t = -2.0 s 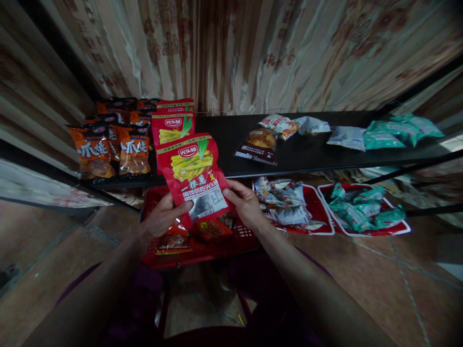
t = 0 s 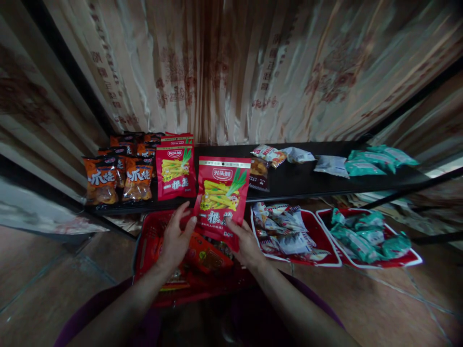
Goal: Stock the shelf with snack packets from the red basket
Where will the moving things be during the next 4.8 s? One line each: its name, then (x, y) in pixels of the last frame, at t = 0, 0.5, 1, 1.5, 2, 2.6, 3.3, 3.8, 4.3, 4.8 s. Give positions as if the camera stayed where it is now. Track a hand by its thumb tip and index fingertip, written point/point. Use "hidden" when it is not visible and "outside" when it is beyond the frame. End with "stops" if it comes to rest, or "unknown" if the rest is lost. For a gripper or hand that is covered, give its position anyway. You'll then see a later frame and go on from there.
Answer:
red snack packet with yellow sticks pictured: (221, 200) (203, 203) (180, 221) (155, 226) (178, 172) (173, 163) (174, 170) (174, 169) (176, 172) (177, 173)
left hand: (195, 217)/(190, 202) (186, 218)/(187, 225) (166, 215)/(170, 216) (136, 222)/(143, 228) (159, 188)/(162, 186) (155, 190)/(155, 183) (167, 195)/(165, 180) (177, 194)/(166, 179) stops
right hand: (226, 218)/(223, 212) (215, 219)/(212, 216) (190, 233)/(185, 228) (168, 246)/(161, 242) (186, 191)/(188, 190) (182, 184)/(183, 182) (183, 187)/(185, 185) (184, 189)/(186, 186) (194, 159)/(194, 159) (189, 151)/(191, 150)

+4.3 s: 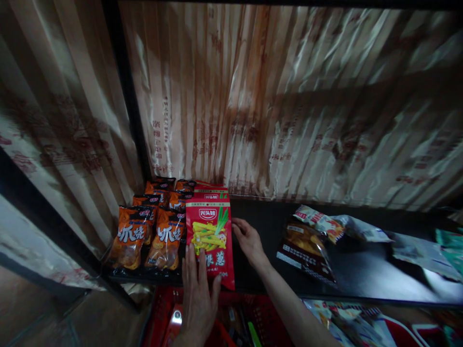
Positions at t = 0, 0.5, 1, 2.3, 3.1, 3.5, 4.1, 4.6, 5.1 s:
left hand: (213, 274)/(203, 250) (211, 275)/(203, 249) (211, 274)/(203, 248) (208, 264)/(203, 243) (207, 264)/(207, 244) (209, 265)/(207, 243) (208, 268)/(209, 246) stops
right hand: (231, 224)/(229, 221) (223, 210)/(226, 209) (219, 209)/(222, 207) unknown

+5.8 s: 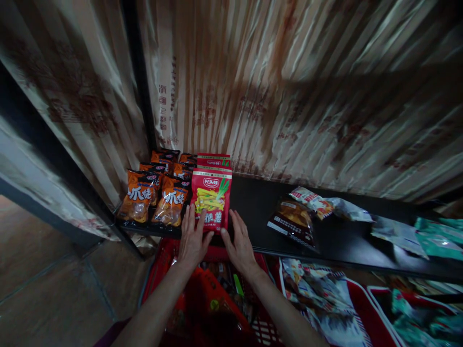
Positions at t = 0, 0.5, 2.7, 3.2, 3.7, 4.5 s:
orange-red snack packet: (213, 301) (213, 301) (218, 299) (223, 292) hidden hidden
left hand: (208, 230)/(205, 210) (205, 227)/(206, 208) (210, 318)/(211, 317) unknown
right hand: (224, 229)/(231, 211) (218, 215)/(227, 202) (238, 297)/(230, 288) (237, 294)/(228, 282) (234, 302)/(228, 297) (199, 169)/(202, 159)

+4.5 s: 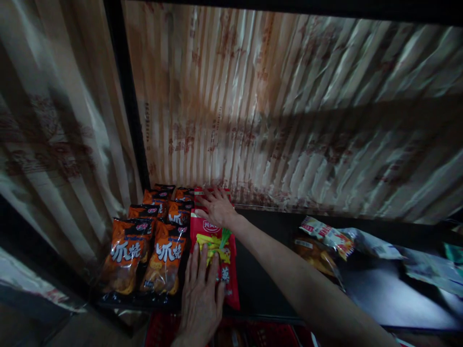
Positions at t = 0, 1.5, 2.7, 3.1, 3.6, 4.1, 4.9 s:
right hand: (196, 212)/(198, 197) (236, 199)/(234, 192) (226, 231)/(227, 226) (227, 230)/(224, 233) (228, 233)/(225, 232) (225, 217)/(226, 211) (223, 214)/(226, 216)

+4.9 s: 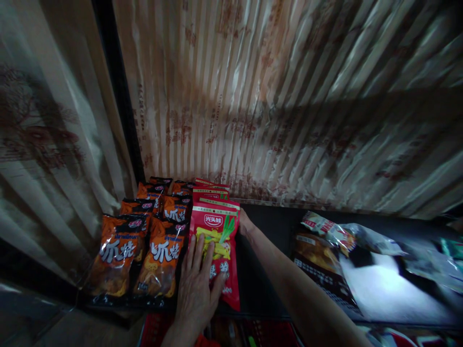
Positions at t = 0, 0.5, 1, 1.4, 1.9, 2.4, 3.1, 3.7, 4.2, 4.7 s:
right hand: (224, 209)/(226, 211) (224, 209)/(224, 209) (236, 183)/(231, 187) (206, 180)/(208, 185) (208, 184)/(208, 184) (205, 183)/(208, 183) (206, 185)/(206, 184) (217, 175)/(216, 172) (243, 224)/(240, 216) (234, 224)/(231, 216)

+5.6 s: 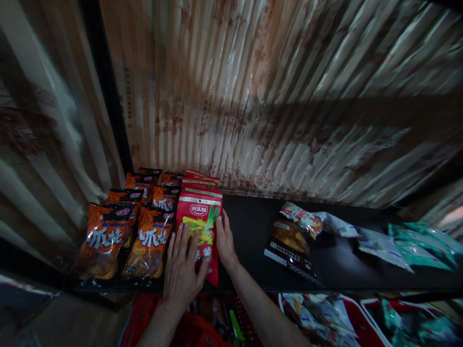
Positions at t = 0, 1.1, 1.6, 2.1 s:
right hand: (220, 216)/(222, 209) (215, 234)/(216, 226) (217, 225)/(217, 215) (219, 228)/(218, 219)

